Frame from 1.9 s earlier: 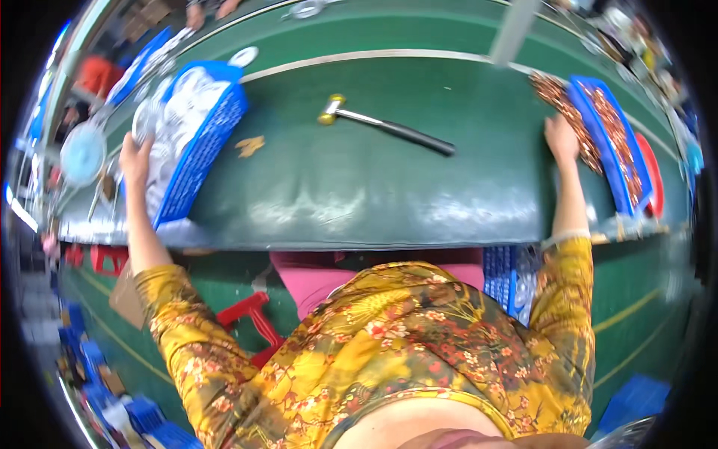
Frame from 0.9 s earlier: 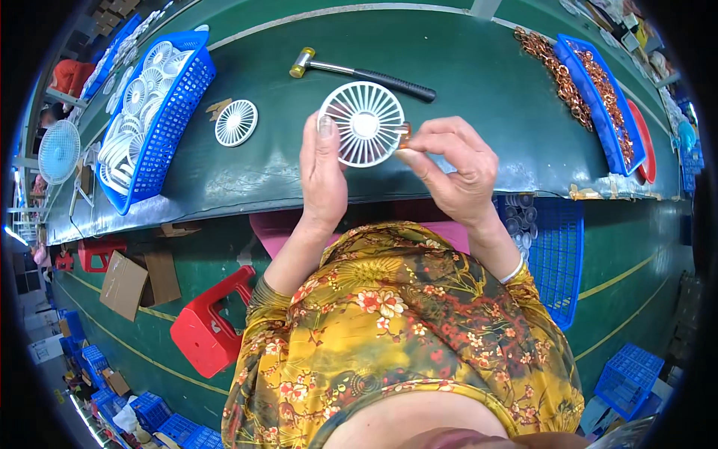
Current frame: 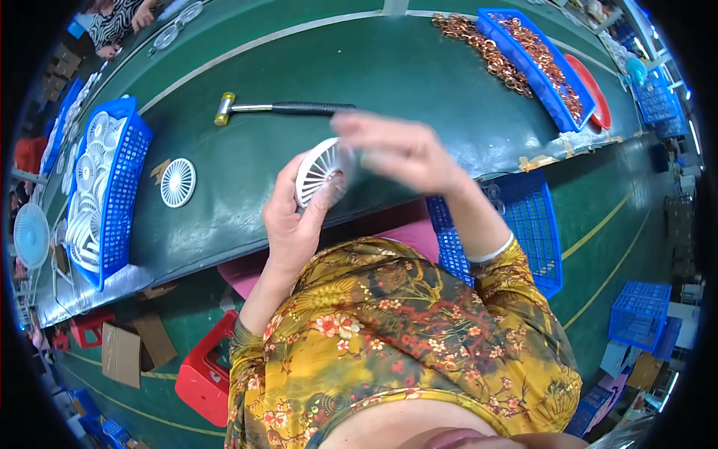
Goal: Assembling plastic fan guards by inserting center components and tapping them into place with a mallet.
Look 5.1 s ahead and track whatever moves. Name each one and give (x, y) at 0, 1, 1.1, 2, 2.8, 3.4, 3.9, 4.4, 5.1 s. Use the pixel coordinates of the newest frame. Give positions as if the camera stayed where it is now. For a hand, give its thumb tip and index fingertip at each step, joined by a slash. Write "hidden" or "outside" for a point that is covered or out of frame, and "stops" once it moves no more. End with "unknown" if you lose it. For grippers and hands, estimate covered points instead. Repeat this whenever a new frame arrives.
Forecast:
white round fan guard: (323, 172) (307, 151) stops
white round fan guard: (177, 182) (190, 188) (196, 181) (311, 190) (335, 180) (265, 156) stops
white round fan guard: hidden hidden hidden hidden hidden hidden hidden (81, 221) (331, 155)
small copper ring: hidden (422, 98) (399, 117) hidden hidden hidden hidden hidden hidden
small copper ring: hidden hidden hidden hidden hidden hidden (448, 86) (434, 93) (336, 156)
left hand: (330, 186)/(311, 155) (192, 179)/(176, 187) (194, 171)/(187, 181) (310, 191)/(301, 154) (326, 196)/(325, 177) (137, 167)/(117, 164) (98, 218)/(89, 223) (94, 212)/(83, 220) (309, 161)/(307, 148)
right hand: (368, 163)/(346, 143) (419, 110)/(425, 104) (397, 131)/(403, 123) (333, 201)/(321, 177) (391, 137)/(381, 96) (484, 73)/(494, 81) (449, 92)/(452, 87) (433, 103)/(437, 99) (335, 172)/(348, 167)

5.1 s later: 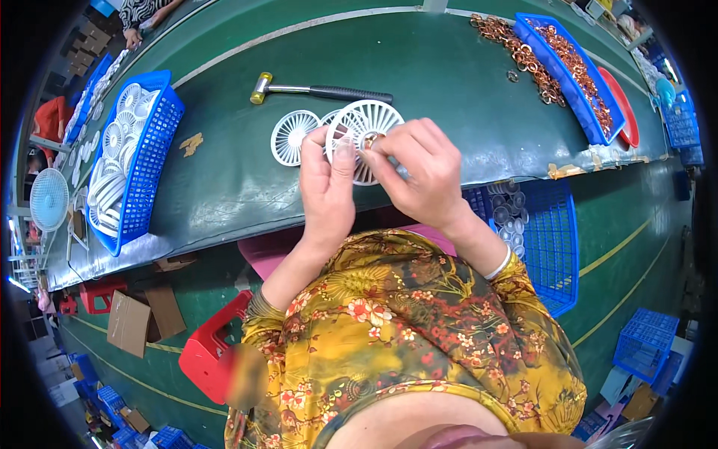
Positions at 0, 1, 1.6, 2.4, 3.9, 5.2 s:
white round fan guard: (366, 140) (419, 130) (421, 118) stops
white round fan guard: hidden hidden hidden hidden (117, 201) (334, 144)
left hand: (345, 144)/(343, 131) (420, 148)/(435, 127) (395, 153)/(392, 137) (111, 222)/(99, 238) (118, 220)/(110, 210) (326, 168)/(317, 152)
right hand: (370, 157)/(383, 152) (506, 77)/(519, 78) (504, 77)/(513, 86) (513, 78)/(523, 83) (511, 90)/(514, 87) (344, 165)/(349, 152)

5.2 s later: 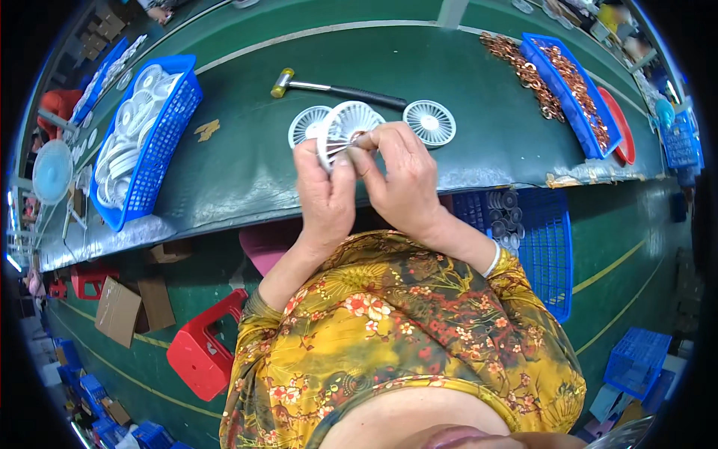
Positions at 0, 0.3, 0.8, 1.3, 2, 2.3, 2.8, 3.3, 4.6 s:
white round fan guard: (350, 137) (360, 163) (380, 171) (256, 148) (267, 148) stops
white round fan guard: hidden hidden hidden hidden hidden (163, 160) (226, 156) (331, 152) (320, 171)
small copper ring: hidden hidden hidden hidden hidden (472, 107) (407, 130) (339, 151) (323, 172)
left hand: (342, 157)/(335, 142) (341, 167)/(332, 135) (370, 188)/(364, 160) (271, 150)/(256, 133) (107, 154)/(108, 149) (148, 174)/(140, 156) (204, 163)/(211, 157) (310, 147)/(317, 132) (313, 171)/(299, 148)
right hand: (358, 155)/(364, 144) (359, 184)/(348, 157) (391, 177)/(386, 129) (535, 106)/(540, 109) (519, 105)/(524, 110) (474, 115)/(474, 111) (405, 143)/(411, 136) (344, 166)/(348, 159) (422, 136)/(419, 116)

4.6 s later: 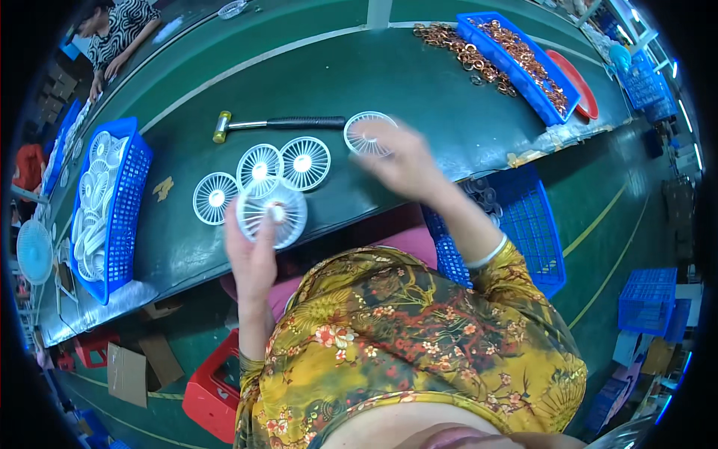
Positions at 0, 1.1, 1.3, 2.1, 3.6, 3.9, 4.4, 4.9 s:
mallet with yellow head and black grip: (277, 123) (277, 123) (277, 123) (277, 123) (277, 123) (277, 123) (277, 123) (274, 102)
white round fan guard: (273, 212) (187, 213) stops
white round fan guard: hidden hidden (88, 196) (224, 155) (301, 192) (310, 230) (200, 212) (159, 226)
small copper ring: hidden hidden hidden (366, 146) (310, 190) hidden hidden hidden
left hand: (266, 213)/(248, 192) (99, 207)/(91, 187) (95, 194)/(89, 184) (206, 175)/(205, 166) (289, 193)/(286, 166) (301, 226)/(301, 192) (214, 222)/(182, 215) (171, 219)/(160, 211)
right hand: (368, 151)/(361, 132) (466, 80)/(475, 84) (465, 86)/(471, 87) (364, 161)/(375, 154) (312, 202)/(308, 183) (322, 235)/(302, 220) (308, 141)/(289, 113) (312, 105)/(308, 91)

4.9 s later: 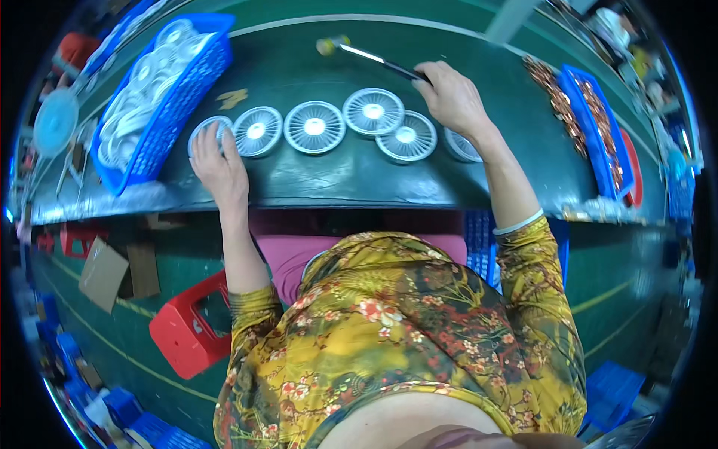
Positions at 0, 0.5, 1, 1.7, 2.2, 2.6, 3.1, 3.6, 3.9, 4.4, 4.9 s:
mallet with yellow head and black grip: (387, 64) (534, 177) (534, 173) (524, 163) (456, 164) (456, 168) (432, 164) (388, 158) (383, 187) (349, 144) (335, 136)
white round fan guard: (406, 136) (406, 136) (406, 136) (424, 135) (432, 132) (438, 116) stops
white round fan guard: (374, 111) (374, 111) (374, 111) (374, 111) (374, 111) (380, 118) (387, 82) stops
white round fan guard: (463, 141) (463, 141) (474, 136) (483, 126) stops
white round fan guard: (314, 127) (314, 127) (314, 127) (314, 127) (314, 127) (314, 127) (314, 127) (338, 136) outside stops
white round fan guard: (256, 131) (256, 131) (256, 131) (256, 131) (256, 131) (256, 131) (256, 131) (256, 131) (255, 132) (292, 142) (299, 99)
white round fan guard: (211, 137) (206, 144) (206, 144) (206, 144) (206, 144) (206, 144) (206, 144) (206, 144) (206, 144) (206, 144) (247, 152)
left hand: (230, 134)/(219, 122) (467, 157)/(465, 96) (468, 158)/(461, 84) (418, 162)/(430, 89) (422, 158)/(418, 79) (378, 145)/(371, 68) (338, 150)/(321, 68) (340, 157)/(312, 79) (275, 151)/(241, 89) (291, 155)/(238, 98) (267, 165)/(216, 122)
right hand: (422, 83)/(421, 69) (543, 219)/(540, 198) (537, 219)/(539, 192) (532, 219)/(531, 190) (491, 202)/(488, 175) (491, 213)/(486, 190) (465, 202)/(458, 172) (426, 183)/(419, 159) (422, 206)/(412, 179) (392, 171)/(382, 149) (384, 167)/(369, 141)

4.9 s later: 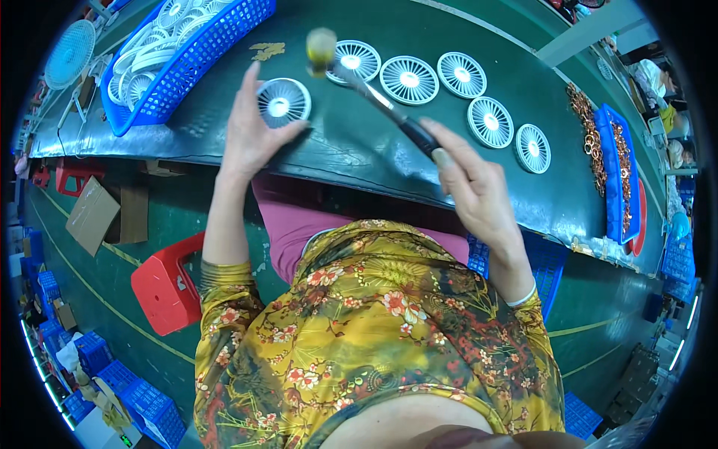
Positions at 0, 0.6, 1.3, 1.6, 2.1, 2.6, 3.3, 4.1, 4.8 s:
mallet with yellow head and black grip: (393, 112) (477, 115) outside (479, 34) (491, 86) stops
white round fan guard: (461, 74) (461, 74) outside outside outside stops
white round fan guard: (533, 148) (533, 148) (485, 5) outside outside stops
white round fan guard: (352, 63) (352, 63) outside outside stops
white round fan guard: (280, 104) (308, 114) outside outside stops
left hand: (301, 123)/(255, 64) (330, 140)/(293, 69) outside (388, 4)/outside (385, 4)/outside (384, 6)/outside (391, 4)/outside (201, 25)/(208, 0) outside
right hand: (436, 159)/(427, 127) (488, 164)/(491, 153) (471, 19)/(481, 19) (484, 61)/(496, 62) (567, 116)/(581, 117) (570, 112)/(578, 120) (578, 123)/(582, 127) (581, 105)/(582, 108) (555, 103)/(564, 109)

